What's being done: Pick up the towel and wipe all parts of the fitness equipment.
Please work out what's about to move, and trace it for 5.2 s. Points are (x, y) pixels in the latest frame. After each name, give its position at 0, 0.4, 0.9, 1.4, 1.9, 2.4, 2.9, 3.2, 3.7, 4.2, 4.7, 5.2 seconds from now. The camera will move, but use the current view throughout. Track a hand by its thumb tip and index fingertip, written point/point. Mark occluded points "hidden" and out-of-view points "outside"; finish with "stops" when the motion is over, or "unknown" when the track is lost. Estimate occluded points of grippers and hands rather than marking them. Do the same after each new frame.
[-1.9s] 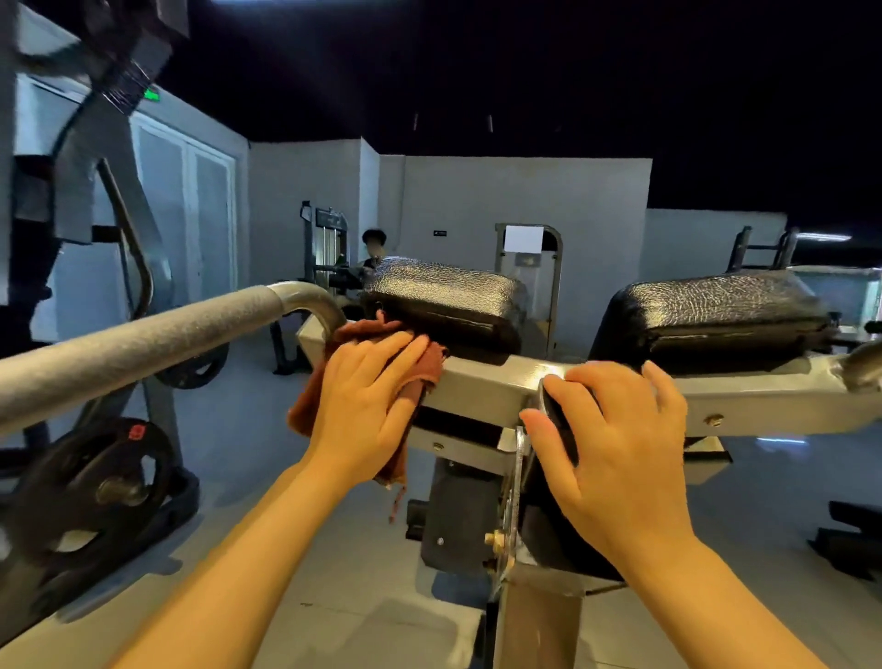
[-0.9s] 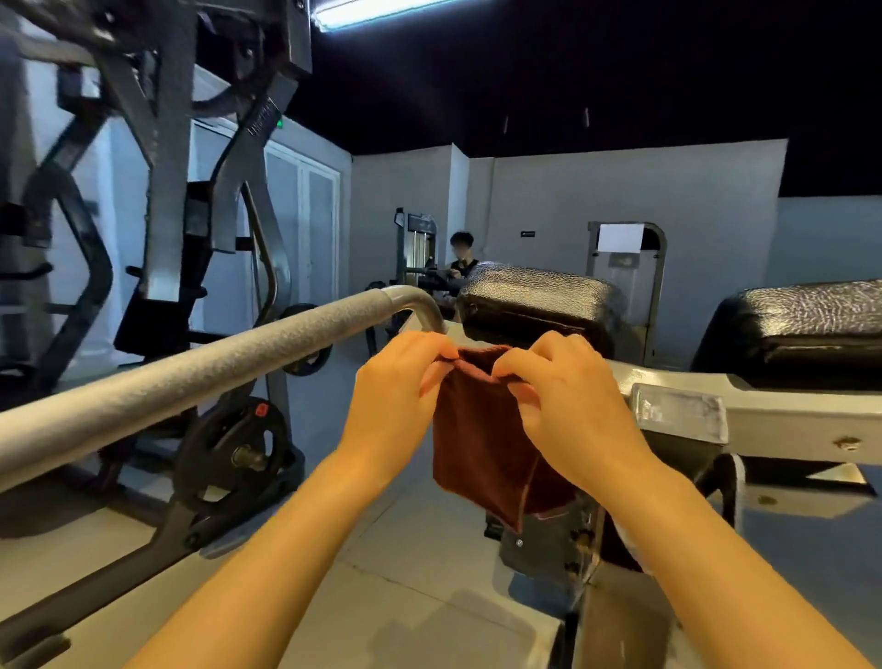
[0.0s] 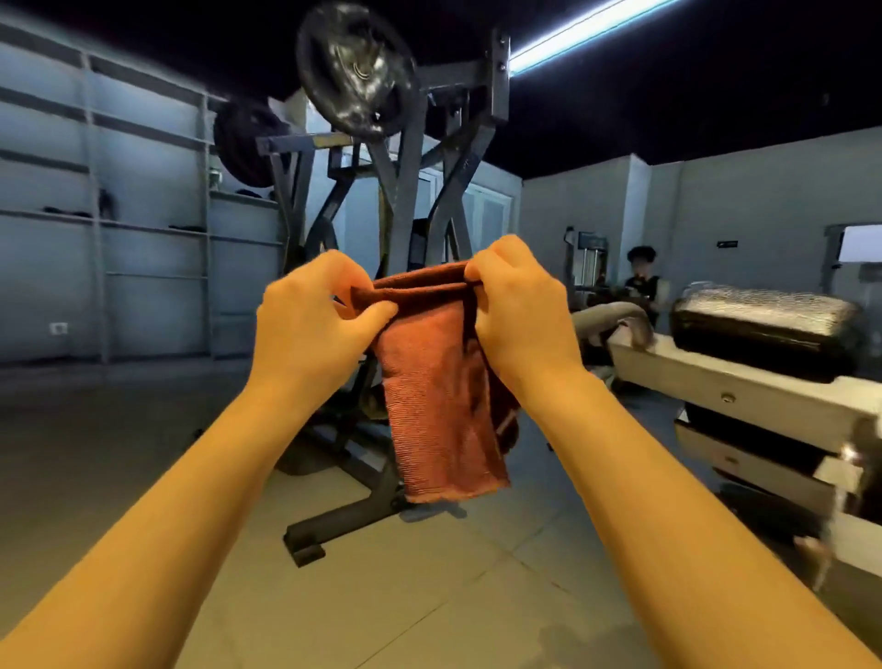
reddish-brown towel: (438, 379) (418, 420) (603, 344) (485, 396) (609, 341) (532, 367) (592, 350) (575, 357) (560, 354) (590, 342) (465, 405) (600, 331)
left hand: (393, 296)/(374, 293) (355, 317)/(356, 300) (429, 331)/(440, 288) (449, 373)/(454, 311) (469, 411)/(477, 345) (461, 381)/(465, 316) (435, 359)/(432, 302) (434, 358)/(452, 320) (451, 392)/(465, 355) (426, 368)/(432, 314) (410, 360)/(421, 304) (446, 388)/(456, 336)
right hand: (490, 286)/(474, 287) (369, 397)/(387, 370) (585, 302)/(589, 323) (459, 371)/(455, 351) (623, 303)/(608, 297) (463, 364)/(473, 348) (591, 310)/(574, 311) (525, 335)/(512, 337) (534, 339)/(522, 327) (560, 314)/(543, 326) (417, 409)/(409, 367) (587, 324)/(559, 317)

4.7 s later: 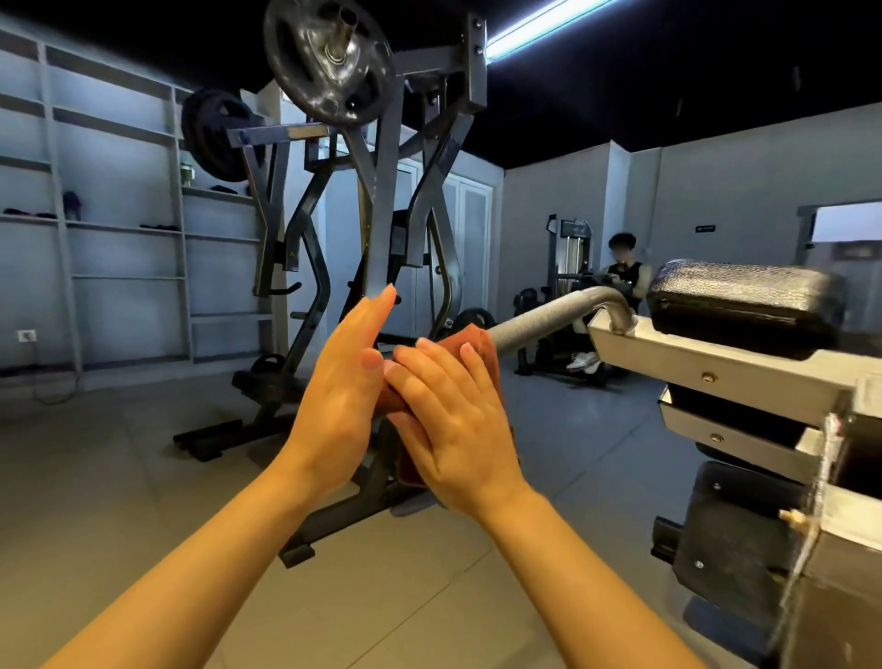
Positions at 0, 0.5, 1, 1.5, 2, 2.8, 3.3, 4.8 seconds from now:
reddish-brown towel: (448, 393) (586, 313) (617, 527) outside outside outside outside outside
left hand: (384, 346)/(396, 287) (426, 375)/(436, 321) (603, 496)/(609, 443) outside outside outside outside outside
right hand: (397, 400)/(388, 356) (573, 305)/(544, 299) (636, 445)/(602, 440) outside outside outside outside outside

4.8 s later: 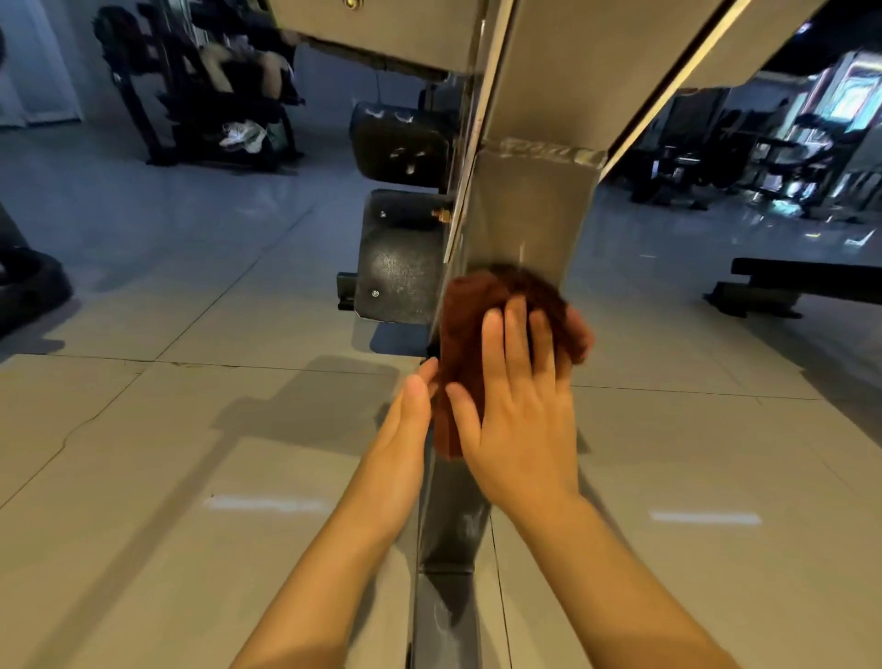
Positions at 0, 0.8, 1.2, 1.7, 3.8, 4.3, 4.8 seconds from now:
reddish-brown towel: (496, 345) (494, 367) (500, 338) (527, 279) hidden (474, 492) (505, 440)
left hand: (417, 380)/(449, 346) (399, 382)/(454, 352) (392, 370)/(449, 348) (412, 325)/(456, 291) unknown
right hand: (457, 379)/(500, 306) (458, 387)/(498, 318) (463, 355)/(499, 291) (482, 290)/(497, 226) unknown

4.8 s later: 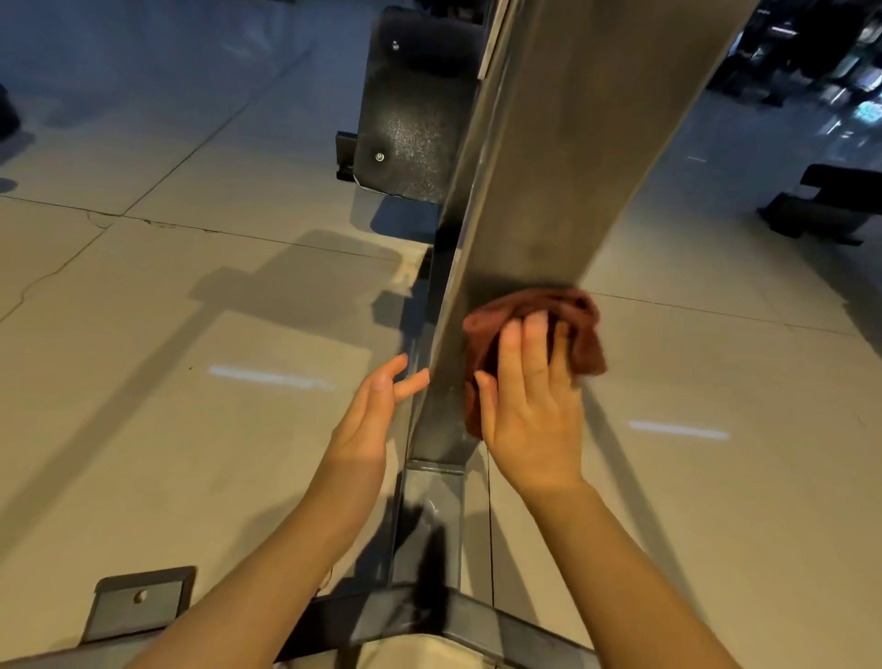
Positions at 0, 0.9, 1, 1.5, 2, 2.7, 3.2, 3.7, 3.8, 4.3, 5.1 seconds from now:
reddish-brown towel: (531, 345) (494, 385) (541, 307) (497, 396) (495, 386) outside outside outside outside (496, 544) (475, 412)
left hand: (381, 372)/(415, 351) (383, 359)/(419, 349) (384, 360)/(419, 352) (376, 364)/(419, 354) (488, 440)/(470, 398) (511, 549)/(515, 539) outside outside outside (482, 540)/(457, 508) (455, 409)/(451, 395)
right hand: (488, 365)/(514, 317) (488, 407)/(481, 347) (499, 332)/(536, 253) (490, 409)/(483, 356) (494, 374)/(493, 315) (499, 586)/(509, 591) outside/(517, 653) outside outside (520, 524)/(517, 523) (522, 385)/(522, 389)

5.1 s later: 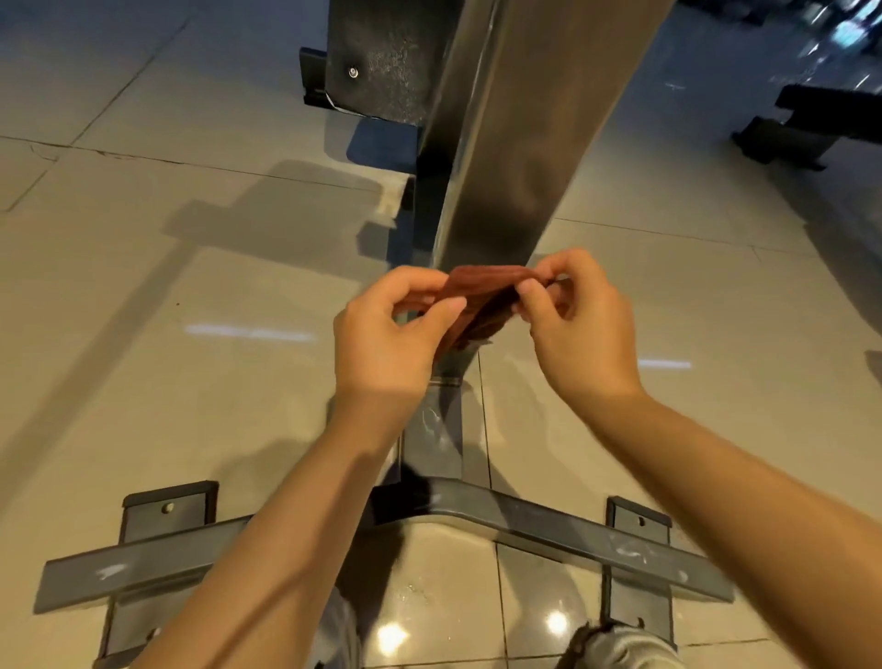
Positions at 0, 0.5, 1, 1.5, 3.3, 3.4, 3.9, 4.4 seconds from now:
reddish-brown towel: (482, 299) (489, 274) (463, 348) (460, 358) (460, 366) (463, 364) (482, 504) (604, 551)
left hand: (465, 295)/(462, 280) (433, 246)/(422, 212) (435, 263)/(453, 245) (433, 273)/(447, 245) (406, 272)/(438, 258) (410, 284)/(437, 269) (410, 492)/(421, 450) (401, 529)/(409, 464)
right hand: (524, 275)/(524, 279) (480, 276)/(562, 256) (477, 315)/(506, 323) (461, 351)/(498, 344) (464, 364)/(492, 348) (475, 368)/(493, 345) (420, 526)/(418, 473) (558, 543)/(564, 496)

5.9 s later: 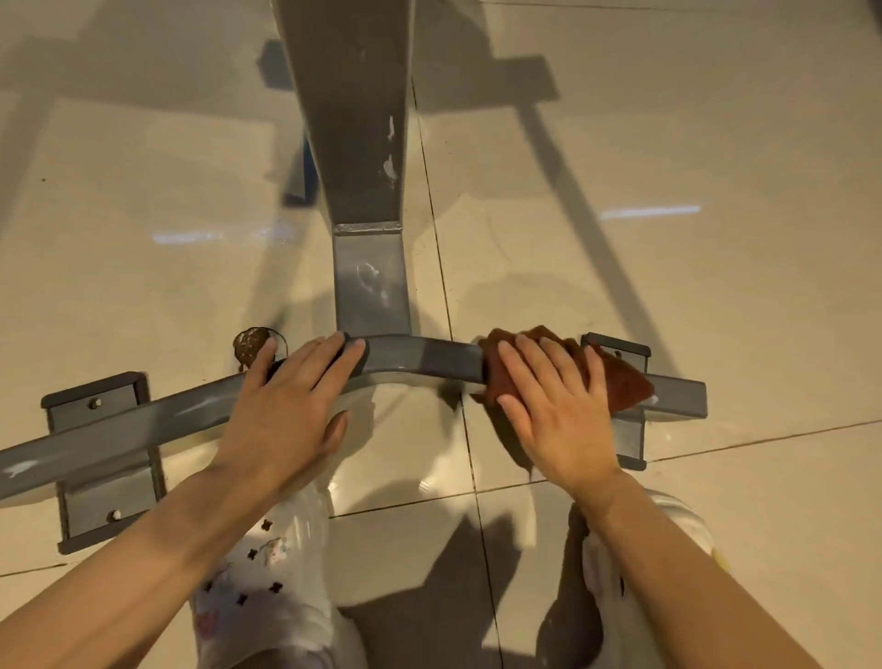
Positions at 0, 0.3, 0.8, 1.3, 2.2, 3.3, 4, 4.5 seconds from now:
reddish-brown towel: (562, 375) (634, 394) (462, 351) (651, 398) (650, 397) (538, 370) (437, 361) (606, 387)
left hand: (332, 430)/(347, 350) (361, 412)/(345, 333) (343, 422)/(344, 333) (347, 425)/(336, 340) (348, 426)/(342, 346) (345, 440)/(342, 340) (329, 419)/(319, 328) (332, 433)/(314, 328)
right hand: (507, 392)/(511, 347) (572, 389)/(580, 347) (461, 390)/(419, 339) (606, 419)/(619, 368) (625, 424)/(620, 371) (492, 399)/(493, 342) (411, 381)/(374, 344) (589, 406)/(574, 359)

